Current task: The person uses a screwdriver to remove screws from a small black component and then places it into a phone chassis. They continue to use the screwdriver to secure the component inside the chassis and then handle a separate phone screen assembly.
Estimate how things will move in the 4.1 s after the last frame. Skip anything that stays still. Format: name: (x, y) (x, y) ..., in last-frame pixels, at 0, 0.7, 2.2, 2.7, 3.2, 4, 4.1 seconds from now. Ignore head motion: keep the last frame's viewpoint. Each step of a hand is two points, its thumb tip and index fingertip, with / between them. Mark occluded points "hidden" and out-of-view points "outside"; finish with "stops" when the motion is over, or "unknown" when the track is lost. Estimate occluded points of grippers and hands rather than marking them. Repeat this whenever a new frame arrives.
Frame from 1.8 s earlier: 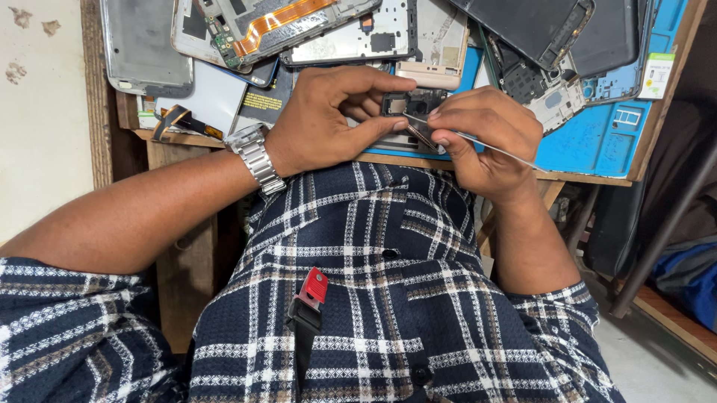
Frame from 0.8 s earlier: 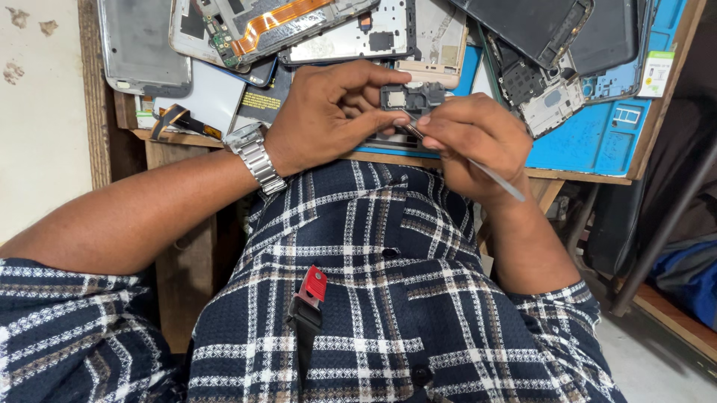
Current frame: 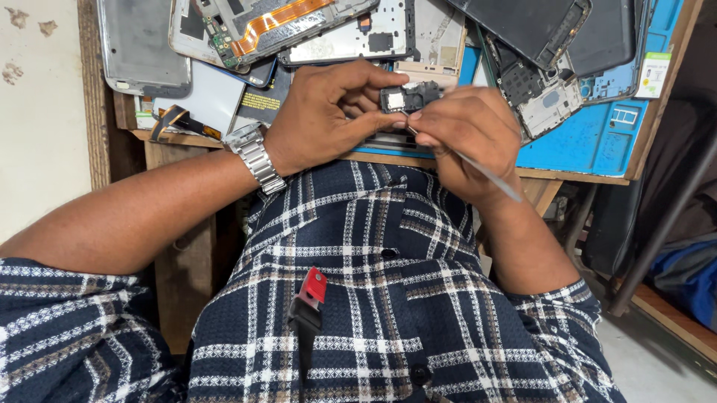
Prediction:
small black speaker module: (410, 98) (407, 110) (404, 92) (404, 85) (407, 78) (409, 86) (409, 88)
silver metal tweezers: (466, 159) (478, 131) (490, 133) (491, 137) (477, 124) (466, 121) (465, 122)
left hand: (397, 124)/(403, 80) (401, 136)/(408, 95) (391, 99)/(396, 76) (392, 94)/(404, 67) (389, 99)/(407, 61) (395, 105)/(407, 66) (397, 107)/(409, 66)
right hand: (411, 129)/(417, 121) (420, 122)/(421, 118) (448, 100)/(453, 85) (450, 103)/(447, 89) (441, 102)/(445, 92) (432, 104)/(438, 98) (431, 104)/(438, 99)

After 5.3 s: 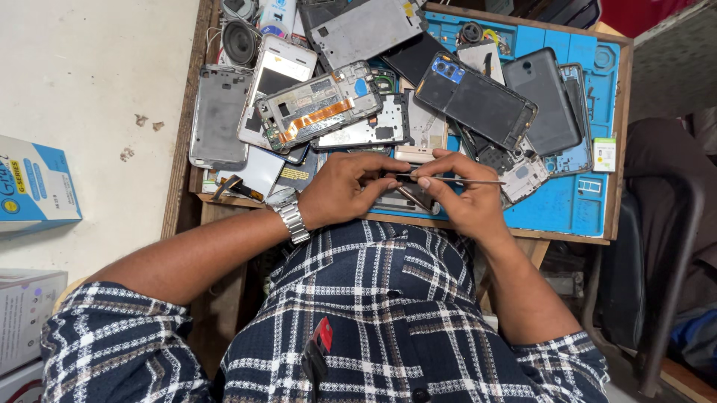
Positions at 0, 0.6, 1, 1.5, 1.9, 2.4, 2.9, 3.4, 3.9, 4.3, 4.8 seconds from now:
small black speaker module: (406, 177) (410, 181) (414, 188) (417, 181) (416, 178) (409, 178) (415, 175) (400, 152) (407, 192) (429, 176) (460, 176)
silver metal tweezers: (451, 179) (460, 173) (462, 171) (472, 179) (466, 185) (448, 201) (500, 164) (499, 149) (453, 143) stops
copper precision screwdriver: (410, 196) (410, 196) (410, 196) (410, 196) (410, 196) (410, 196) (410, 196) (410, 196) (410, 196) (410, 196) (404, 178)
left hand: (393, 184)/(407, 166) (398, 188)/(413, 173) (400, 199)/(413, 182) (401, 193)/(414, 170) (402, 195)/(415, 169) (401, 191)/(410, 169) (399, 182)/(410, 163) (382, 161)/(392, 141) (382, 186)/(399, 185) (395, 198)/(407, 157) (390, 185)/(384, 176)
right hand: (423, 180)/(423, 174) (431, 179)/(431, 174) (435, 183)/(435, 178) (442, 180)/(443, 175) (435, 183)/(438, 178) (424, 191)/(425, 187) (471, 167)/(473, 162) (494, 144)/(497, 136) (439, 190)/(442, 167) (441, 187)/(443, 172) (472, 202)/(472, 182)

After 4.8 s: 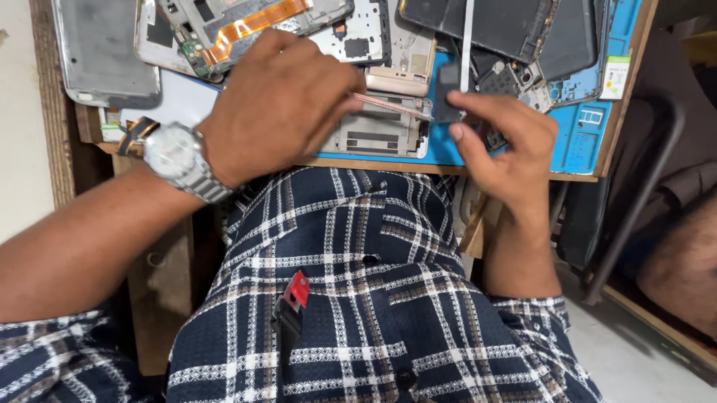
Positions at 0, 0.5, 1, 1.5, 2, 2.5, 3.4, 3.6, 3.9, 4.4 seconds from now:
small black speaker module: (448, 93) (426, 129) (421, 135) (421, 128) (419, 128) (418, 128) (424, 128) (446, 141) (452, 124) (442, 125)
copper precision screwdriver: (381, 103) (374, 90) (374, 88) (377, 86) (375, 88) stops
left hand: (357, 109)/(349, 94) (348, 117)/(369, 105) (344, 112)/(373, 103) (346, 111)/(376, 102) (345, 112)/(375, 102) (350, 113)/(377, 101) (347, 114)/(370, 105) stops
right hand: (460, 128)/(463, 102) (428, 156)/(434, 137) (431, 154)/(428, 146) (416, 161)/(422, 137) (422, 147)/(431, 131) (412, 142)/(426, 112) (408, 161)/(450, 106) (453, 124)/(484, 111) (465, 125)/(471, 110) (461, 147)/(454, 122)

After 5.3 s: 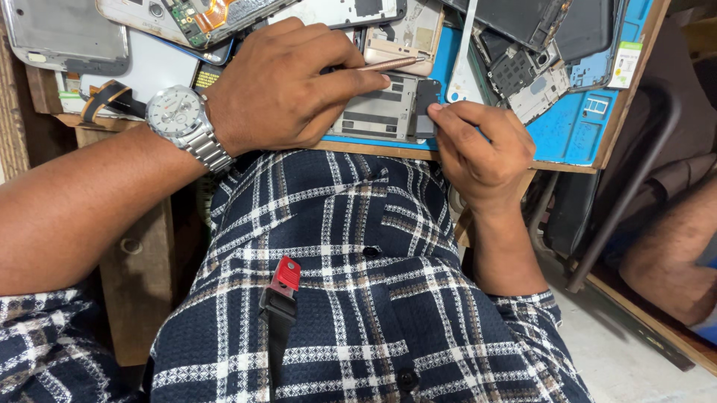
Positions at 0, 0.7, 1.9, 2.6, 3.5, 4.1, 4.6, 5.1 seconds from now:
copper precision screwdriver: (382, 66) (382, 66) (388, 70) (406, 26) (471, 80) (508, 110) (501, 98) (502, 91)
phone frame with orange ribbon cable: (229, 7) (229, 7) (229, 7) (229, 7) (229, 7) outside outside outside
left hand: (354, 92)/(375, 80) (353, 94)/(373, 79) (350, 95)/(379, 84) (332, 66)/(379, 50) (365, 107)/(385, 62) unknown
right hand: (439, 116)/(436, 109) (414, 151)/(434, 107) (414, 133)/(425, 114) (433, 122)/(446, 93) (425, 135)/(469, 103) (490, 114)/(558, 84) (502, 99)/(551, 62) (494, 92)/(558, 62)

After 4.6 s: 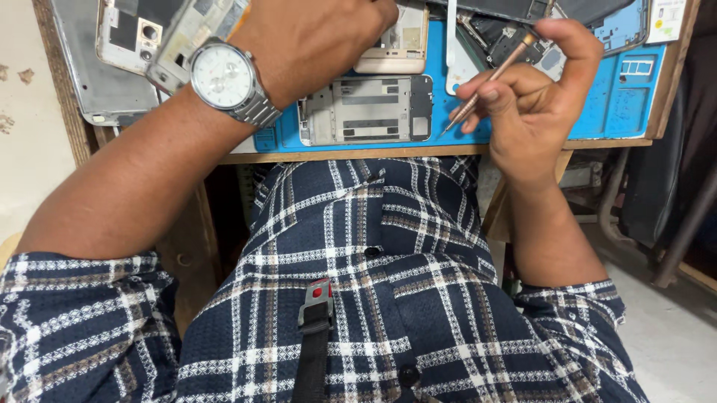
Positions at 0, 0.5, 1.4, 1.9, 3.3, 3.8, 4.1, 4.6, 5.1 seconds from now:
copper precision screwdriver: (490, 82) (490, 75) (475, 85) (467, 108) (463, 107) (463, 100) (461, 104) (462, 105) (459, 114)
phone frame with orange ribbon cable: (199, 34) (209, 27) (206, 64) stops
left hand: (361, 13)/(362, 18) (387, 24)/(379, 8) (400, 106)/(400, 92) (391, 104)/(395, 88) (394, 108)/(401, 85) (394, 109)/(400, 95) stops
right hand: (488, 84)/(542, 33) (481, 78)/(547, 32) (454, 96)/(529, 72) (449, 114)/(510, 103) (444, 115)/(506, 104) (446, 110)/(511, 93) (443, 113)/(504, 95) (447, 111)/(515, 99) (443, 117)/(507, 116)

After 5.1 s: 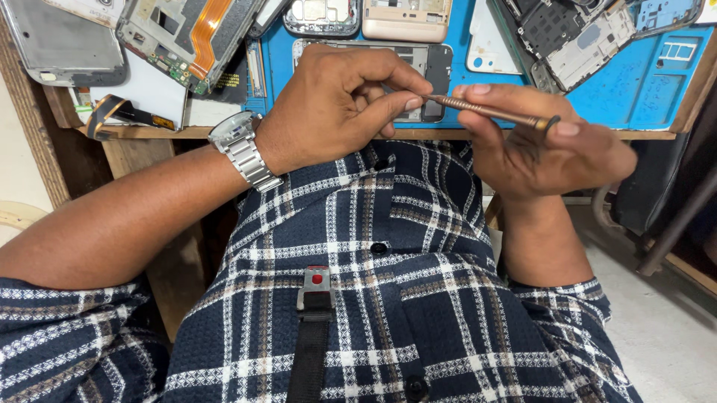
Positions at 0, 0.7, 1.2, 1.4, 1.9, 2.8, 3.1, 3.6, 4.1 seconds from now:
copper precision screwdriver: (493, 113) (497, 76) (474, 78) (473, 78) (464, 81) (462, 90) (467, 81) (459, 85) (459, 95)
left hand: (413, 100)/(422, 88) (403, 144)/(409, 125) (402, 140)/(410, 113) (406, 138)/(418, 111) (409, 145)/(425, 115) (407, 143)/(420, 116) (409, 140)/(421, 113) (408, 141)/(419, 113) (405, 139)/(412, 114)
right hand: (471, 114)/(553, 122) (476, 81)/(557, 80) (455, 83)/(522, 74) (457, 85)/(521, 76) (455, 94)/(498, 85) (445, 91)/(497, 83) (451, 87)/(520, 76) (440, 100)/(503, 91) (431, 100)/(495, 101)

